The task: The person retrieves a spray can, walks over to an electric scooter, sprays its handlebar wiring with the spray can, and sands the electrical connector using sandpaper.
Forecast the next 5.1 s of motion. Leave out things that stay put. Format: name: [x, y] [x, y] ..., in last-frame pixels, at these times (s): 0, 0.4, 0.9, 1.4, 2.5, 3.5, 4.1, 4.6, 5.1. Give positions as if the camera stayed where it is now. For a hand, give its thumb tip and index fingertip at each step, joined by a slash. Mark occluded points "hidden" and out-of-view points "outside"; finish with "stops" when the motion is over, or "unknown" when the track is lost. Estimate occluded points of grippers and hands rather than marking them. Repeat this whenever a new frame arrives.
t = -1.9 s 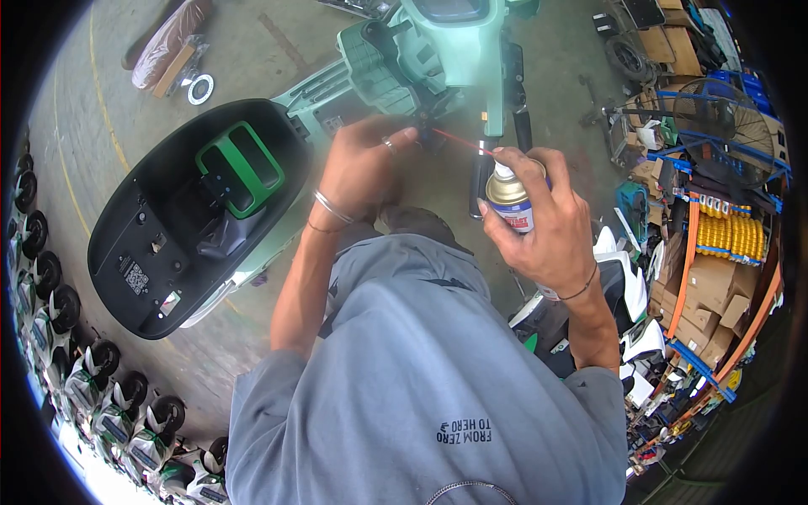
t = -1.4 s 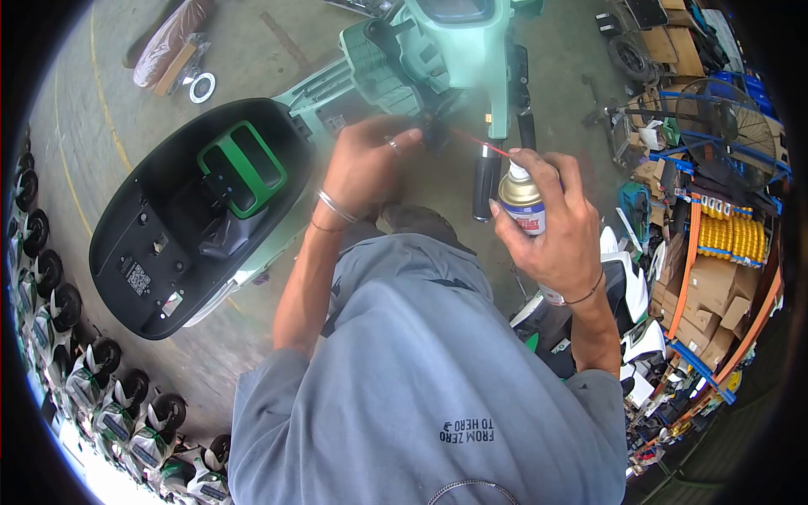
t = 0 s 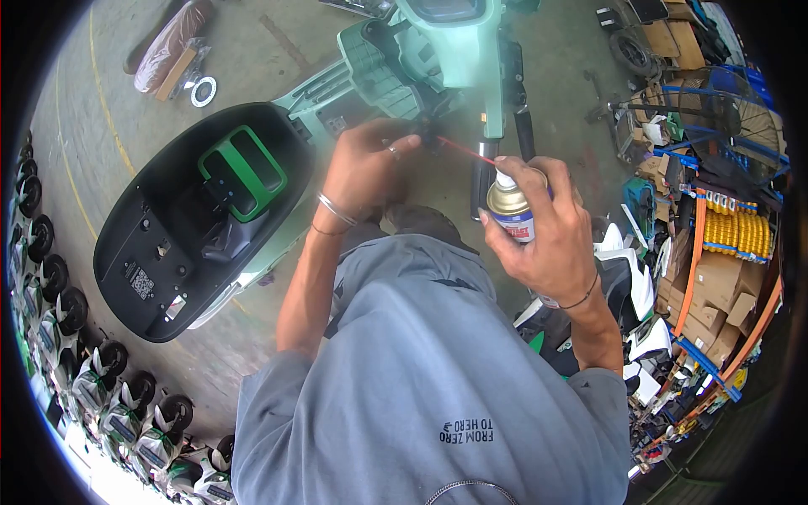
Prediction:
spray can with red straw: [518, 221] [508, 220] [512, 218] [528, 212] [548, 233] [575, 246] [603, 260] [571, 270] [551, 271]
black wired switch connector: [428, 133] [423, 133] [422, 133] [427, 131] [426, 132] [448, 130] [475, 123] [473, 121] [454, 125]
small piece of sandpaper: hidden hidden hidden hidden hidden [426, 213] [457, 220] [467, 215] [444, 213]
left hand: [421, 139]/[408, 126] [422, 142]/[407, 128] [421, 141]/[407, 129] [422, 145]/[410, 132] [423, 140]/[409, 116] [437, 156]/[446, 150] [467, 162]/[471, 120] [450, 139]/[481, 122] [413, 128]/[466, 132]
right hand: [498, 213]/[506, 156] [487, 215]/[492, 160] [493, 214]/[497, 155] [502, 202]/[515, 141] [526, 210]/[559, 154] [586, 218]/[616, 207] [613, 241]/[662, 220] [560, 255]/[630, 216] [535, 253]/[599, 214]

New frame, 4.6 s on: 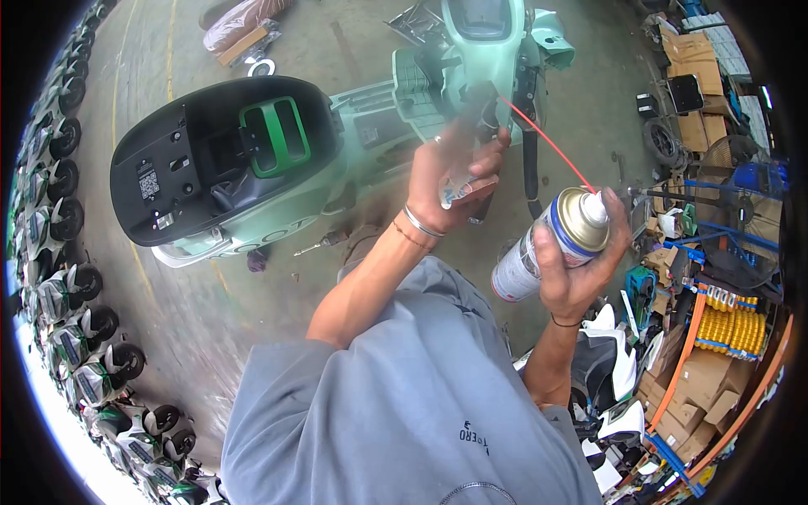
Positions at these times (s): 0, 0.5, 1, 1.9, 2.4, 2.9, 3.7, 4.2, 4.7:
spray can with red straw: [550, 245] [529, 244] [549, 241] [549, 222] [542, 216] [546, 222] [561, 223] [559, 223] [554, 219]
black wired switch connector: [480, 107] [464, 111] [476, 111] [472, 110] [475, 117] [483, 122] [493, 100] [481, 88] [446, 85]
small piece of sandpaper: [460, 191] [439, 187] hidden hidden hidden hidden hidden hidden [442, 153]
left hand: [458, 118]/[487, 110] [430, 106]/[473, 119] [500, 128]/[485, 94] [492, 130]/[475, 104] [490, 141]/[474, 114] [499, 150]/[481, 112] [500, 133]/[509, 89] [495, 97]/[484, 67] [442, 86]/[441, 84]
right hand: [541, 231]/[611, 191] [516, 228]/[579, 185] [551, 227]/[618, 198] [556, 206]/[620, 180] [552, 196]/[613, 170] [558, 201]/[615, 175] [568, 206]/[626, 176] [565, 208]/[622, 179] [556, 203]/[610, 173]

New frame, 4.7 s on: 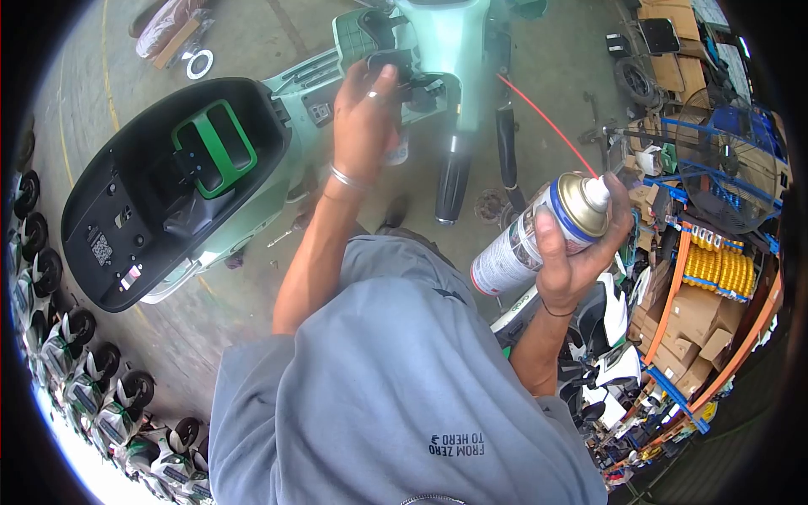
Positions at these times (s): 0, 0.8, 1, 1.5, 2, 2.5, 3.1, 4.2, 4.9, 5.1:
spray can with red straw: [540, 236] [512, 221] [506, 208] [473, 132] [442, 107] [426, 116] [409, 121] [424, 119] [421, 119] [412, 119]
black wired switch connector: [393, 66] [405, 94] [399, 97] [407, 107] [397, 108] [390, 109] [386, 113] [389, 114] [383, 109] [382, 107]
small piece of sandpaper: [398, 151] [386, 165] [382, 174] [389, 182] [379, 185] [369, 185] [367, 183] [370, 196] [374, 188] [374, 187]
left hand: [387, 70]/[386, 63] [384, 88]/[394, 98] [392, 98]/[401, 112] [396, 114]/[420, 121] [392, 116]/[408, 123] [385, 113]/[397, 124] [379, 113]/[397, 116] [382, 124]/[400, 127] [374, 115]/[392, 122] [372, 113]/[392, 119]
right hand: [543, 218]/[608, 176] [492, 202]/[555, 141] [485, 193]/[539, 128] [467, 148]/[447, 61] [449, 133]/[405, 57] [435, 131]/[392, 67] [417, 137]/[379, 75] [429, 139]/[398, 57] [416, 127]/[391, 61] [407, 125]/[382, 62]

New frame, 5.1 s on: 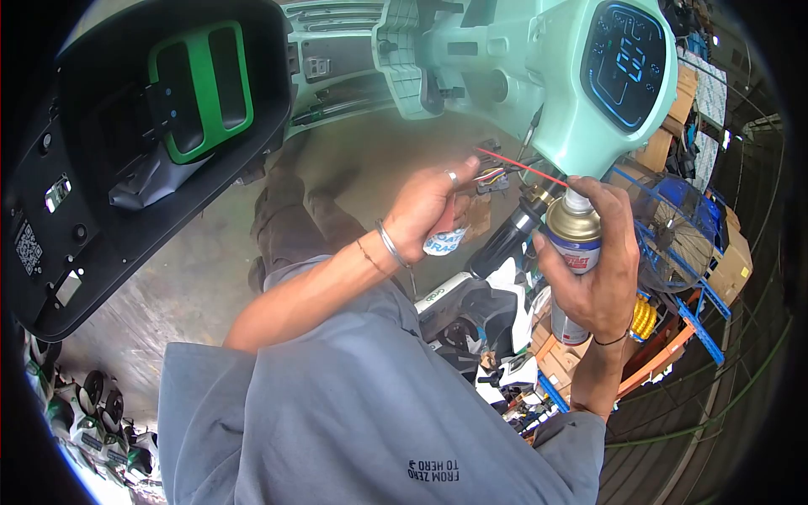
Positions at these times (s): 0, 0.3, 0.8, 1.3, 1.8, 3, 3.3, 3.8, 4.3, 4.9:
spray can with red straw: [573, 258] [573, 258] [586, 268] [582, 309] [592, 357] [521, 314] [525, 311] [527, 312] [526, 309] [532, 321]
black wired switch connector: [482, 157] [484, 154] [489, 156] [483, 157] [495, 160] [496, 175] [489, 169] [486, 159] [494, 170] [486, 161]
small piece of sandpaper: [443, 240] [443, 238] [442, 237] [436, 237] [433, 243] [435, 248] [431, 243] [425, 241] [433, 246] [426, 246]
left hand: [472, 159]/[483, 172] [471, 162]/[481, 174] [472, 160]/[481, 174] [475, 160]/[475, 173] [486, 166]/[484, 167] [495, 182]/[493, 185] [487, 178]/[485, 180] stops
right hand: [548, 238]/[575, 180] [548, 236]/[576, 181] [561, 246]/[609, 189] [650, 352]/[660, 348] [633, 390]/[641, 377] [513, 291]/[559, 266] [517, 290]/[563, 263] [517, 288]/[566, 263] [517, 289]/[565, 260] [521, 294]/[576, 270]

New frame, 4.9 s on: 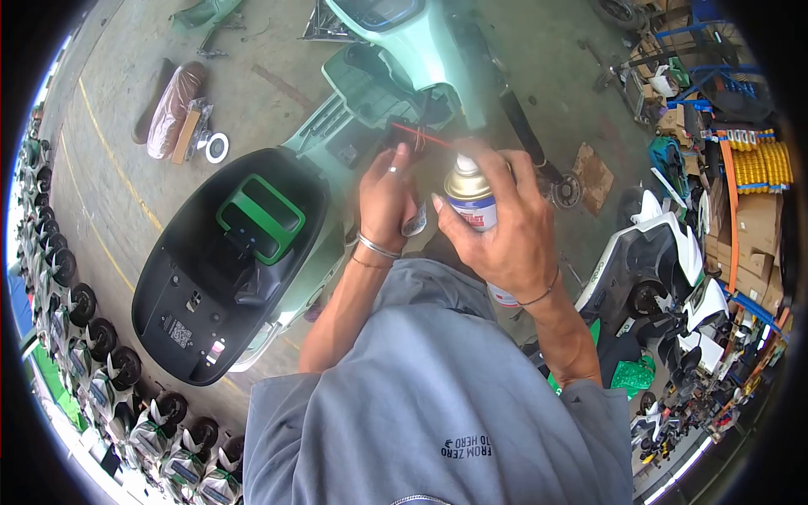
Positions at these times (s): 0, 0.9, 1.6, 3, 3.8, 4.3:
spray can with red straw: [480, 221] [495, 225] [544, 248] [524, 239] [531, 233] [532, 232]
black wired switch connector: [403, 134] [402, 135] [427, 134] [421, 138] [426, 139] [428, 137]
left hand: [400, 147]/[413, 148] [404, 150]/[404, 153] [413, 145]/[417, 137] [419, 157]/[404, 139] [416, 161]/[404, 140] [425, 163]/[414, 141]
right hand: [450, 204]/[463, 142] [461, 204]/[483, 138] [523, 233]/[579, 172] [495, 224]/[514, 168] [501, 217]/[528, 162] [502, 210]/[525, 155]

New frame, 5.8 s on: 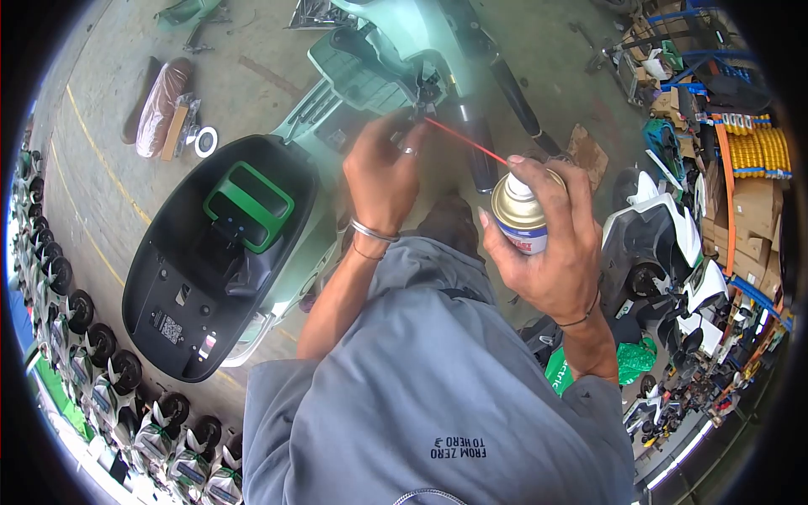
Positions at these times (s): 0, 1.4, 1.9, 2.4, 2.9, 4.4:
spray can with red straw: [526, 230] [545, 237] [540, 228] [554, 225] [556, 211] [648, 221]
black wired switch connector: [418, 114] [423, 111] [422, 109] [416, 92] [430, 60] [410, 114]
left hand: [421, 133]/[407, 116] [413, 131]/[432, 96] [427, 134]/[416, 89] [432, 119]/[403, 67] [442, 75]/[414, 46] [411, 130]/[382, 102]
right hand: [497, 222]/[516, 162] [518, 227]/[576, 172] [504, 227]/[569, 174] [517, 226]/[585, 173] [512, 198]/[575, 155] [681, 211]/[704, 207]

